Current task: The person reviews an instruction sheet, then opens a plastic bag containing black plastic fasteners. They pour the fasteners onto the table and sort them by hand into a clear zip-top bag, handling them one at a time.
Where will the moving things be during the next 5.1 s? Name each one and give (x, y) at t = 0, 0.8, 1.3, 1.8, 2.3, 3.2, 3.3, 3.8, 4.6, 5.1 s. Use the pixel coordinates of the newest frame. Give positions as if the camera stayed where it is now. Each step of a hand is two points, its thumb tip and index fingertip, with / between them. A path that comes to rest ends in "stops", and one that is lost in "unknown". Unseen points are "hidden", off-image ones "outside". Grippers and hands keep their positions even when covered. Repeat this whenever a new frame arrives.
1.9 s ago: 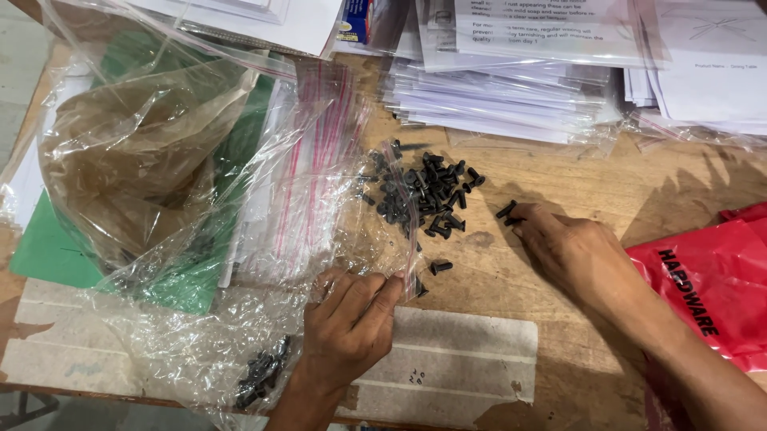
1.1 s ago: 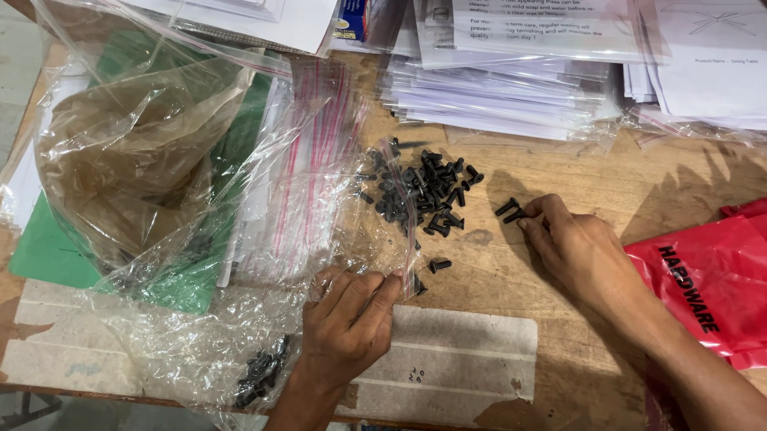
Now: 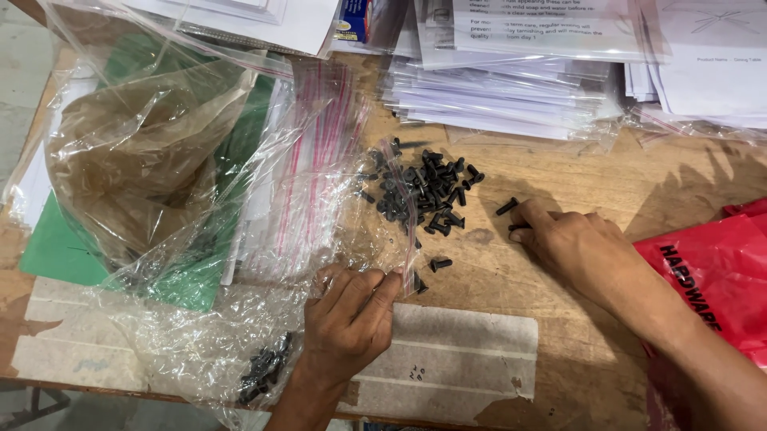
clear zip-top bag: (276, 281) (273, 281) (274, 281) (272, 280) (271, 282) (266, 286) (266, 284) (268, 284) (286, 278) (248, 283)
handful of black fasteners: (519, 226) (537, 253) (541, 252) (545, 251) hidden hidden hidden hidden (427, 245) (276, 269)
left hand: (381, 288)/(394, 274) (377, 284)/(393, 269) (379, 286)/(394, 270) (373, 285)/(391, 269) (374, 286)/(390, 270) (376, 286)/(389, 272) (376, 285)/(389, 271) (384, 287)/(396, 276) (416, 323)/(424, 305) (350, 278)/(355, 266)
right hand: (527, 238)/(524, 199) (557, 220)/(518, 233) (472, 236)/(467, 212) (542, 237)/(526, 247) (450, 229)/(450, 220) (449, 271)/(437, 255) (447, 279)/(442, 265) (445, 289)/(440, 281) (420, 238)/(415, 247) (342, 238)/(315, 247)

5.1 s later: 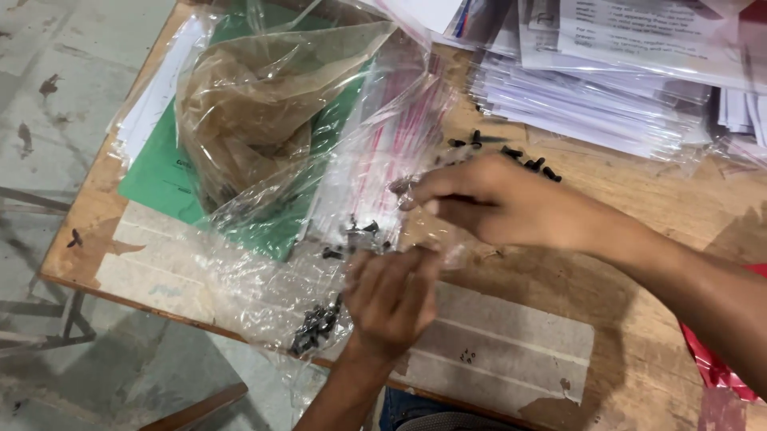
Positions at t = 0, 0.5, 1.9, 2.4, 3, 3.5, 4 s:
left hand: (427, 257)/(436, 246) (418, 239)/(420, 229) stops
right hand: (439, 213)/(412, 218) (488, 237)/(496, 216) (516, 279)/(488, 248) (507, 281)/(492, 260) (493, 266)/(503, 264) (512, 282)/(499, 285) (538, 229)/(521, 227)

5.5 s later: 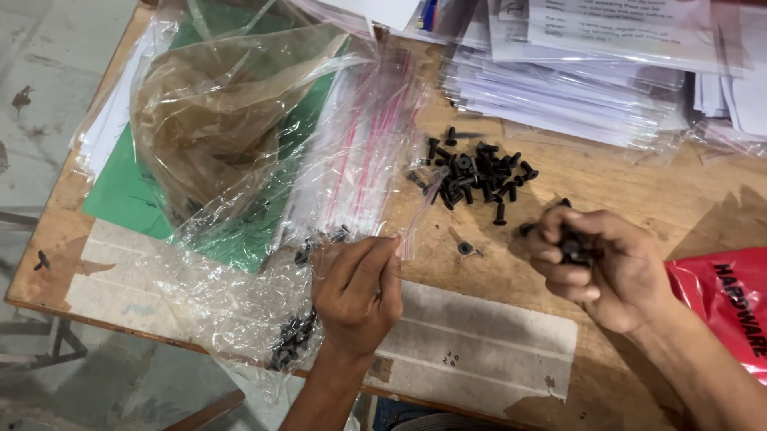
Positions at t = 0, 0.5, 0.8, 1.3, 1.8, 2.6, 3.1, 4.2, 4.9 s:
clear zip-top bag: (292, 251) (292, 250) (289, 247) (290, 248) (290, 252) (292, 250) (295, 250) (321, 261) (329, 250)
handful of black fasteners: (320, 243) (317, 243) (312, 240) (313, 240) (313, 246) (314, 244) (317, 245) (332, 253) hidden
handful of black fasteners: (573, 245) hidden hidden hidden (530, 184) hidden hidden (430, 224) (346, 233)
left hand: (391, 249)/(393, 237) (387, 247)/(389, 236) (387, 246)/(389, 235) (389, 246)/(391, 236) (389, 251)/(391, 239) (389, 249)/(391, 239) (391, 250)/(393, 239) (449, 289)/(446, 280) (455, 293)/(459, 275)
right hand: (575, 217)/(558, 236) (489, 202)/(480, 194) (475, 206)/(464, 199) (476, 204)/(476, 214) (533, 150)/(514, 174) (488, 198)/(477, 204) (464, 185)/(432, 188) (428, 240)/(437, 247) (368, 231)/(342, 196)

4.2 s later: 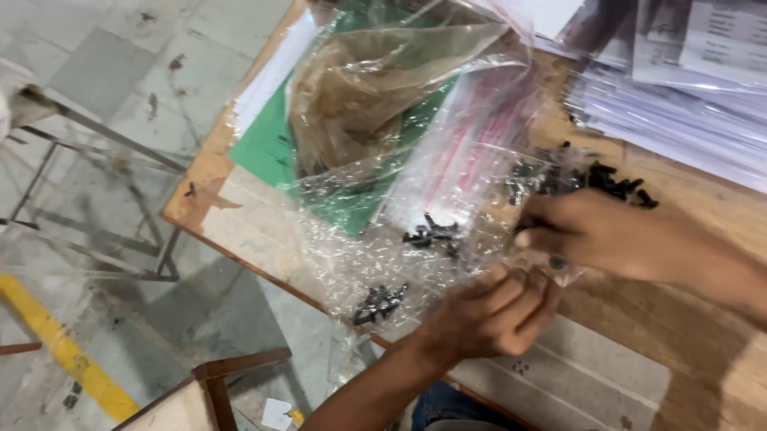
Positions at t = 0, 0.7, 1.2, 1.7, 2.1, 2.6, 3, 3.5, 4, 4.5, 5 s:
clear zip-top bag: (419, 239) (432, 230) (387, 232) stops
handful of black fasteners: (531, 225) (447, 217) hidden hidden hidden hidden hidden hidden hidden hidden hidden
handful of black fasteners: hidden hidden hidden hidden hidden hidden hidden (628, 146) (658, 143) (685, 128) (683, 176)
left hand: (549, 292)/(547, 282) (559, 296)/(568, 279) (469, 233)/(474, 214) (447, 219)/(442, 215) stops
right hand: (528, 241)/(533, 249) (471, 219)/(448, 182) (604, 192)/(560, 190) (581, 213)/(546, 195) (551, 194)/(549, 181) (544, 199)/(539, 186) (566, 212)/(542, 219) (642, 138)/(635, 155) (671, 136)/(667, 166) (690, 147)/(652, 138) (666, 150)/(642, 151)

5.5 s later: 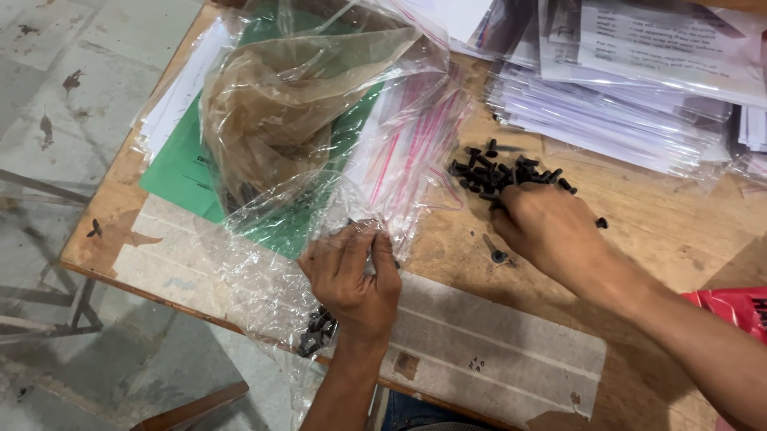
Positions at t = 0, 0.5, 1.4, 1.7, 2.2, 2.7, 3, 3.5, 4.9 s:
clear zip-top bag: (316, 255) (315, 253) (316, 252) (315, 252) (315, 253) (322, 252) (329, 248) (338, 250) (322, 253)
handful of black fasteners: (570, 177) (556, 177) hidden hidden hidden (543, 176) (540, 172) (428, 196) hidden
left hand: (381, 233)/(373, 229) (380, 231)/(373, 226) (380, 230)/(373, 226) (380, 231)/(372, 226) (379, 231)/(372, 227) (386, 233)/(379, 228) (428, 261)/(437, 252) (457, 265)/(457, 264) (389, 236)/(385, 226)
right hand: (502, 215)/(517, 221) (541, 162)/(527, 172) (479, 204)/(485, 216) (466, 184)/(478, 193) (473, 191)/(471, 194) (581, 123)/(513, 145) (580, 121)/(515, 137) (419, 198)/(404, 197) (608, 202)/(591, 185)

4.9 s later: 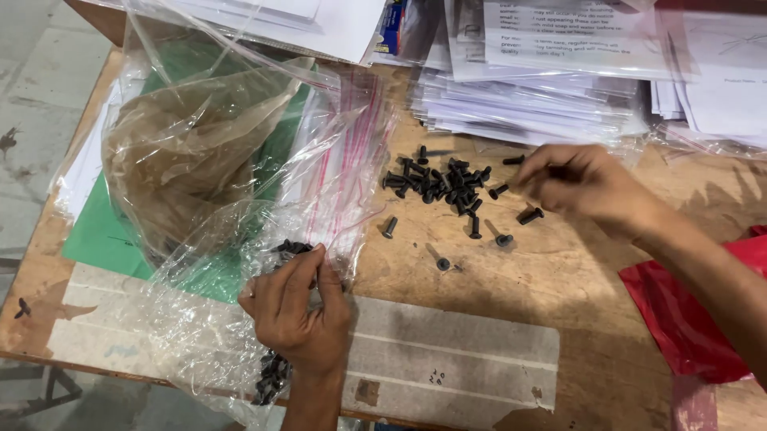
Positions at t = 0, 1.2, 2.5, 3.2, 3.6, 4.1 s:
handful of black fasteners: hidden (509, 182) (598, 165) (481, 181) (499, 193) hidden
right hand: (537, 189)/(519, 176) (518, 184)/(518, 182) (599, 153)/(584, 164) (486, 194)/(474, 175) (504, 200)/(504, 190) (516, 187)/(512, 194)

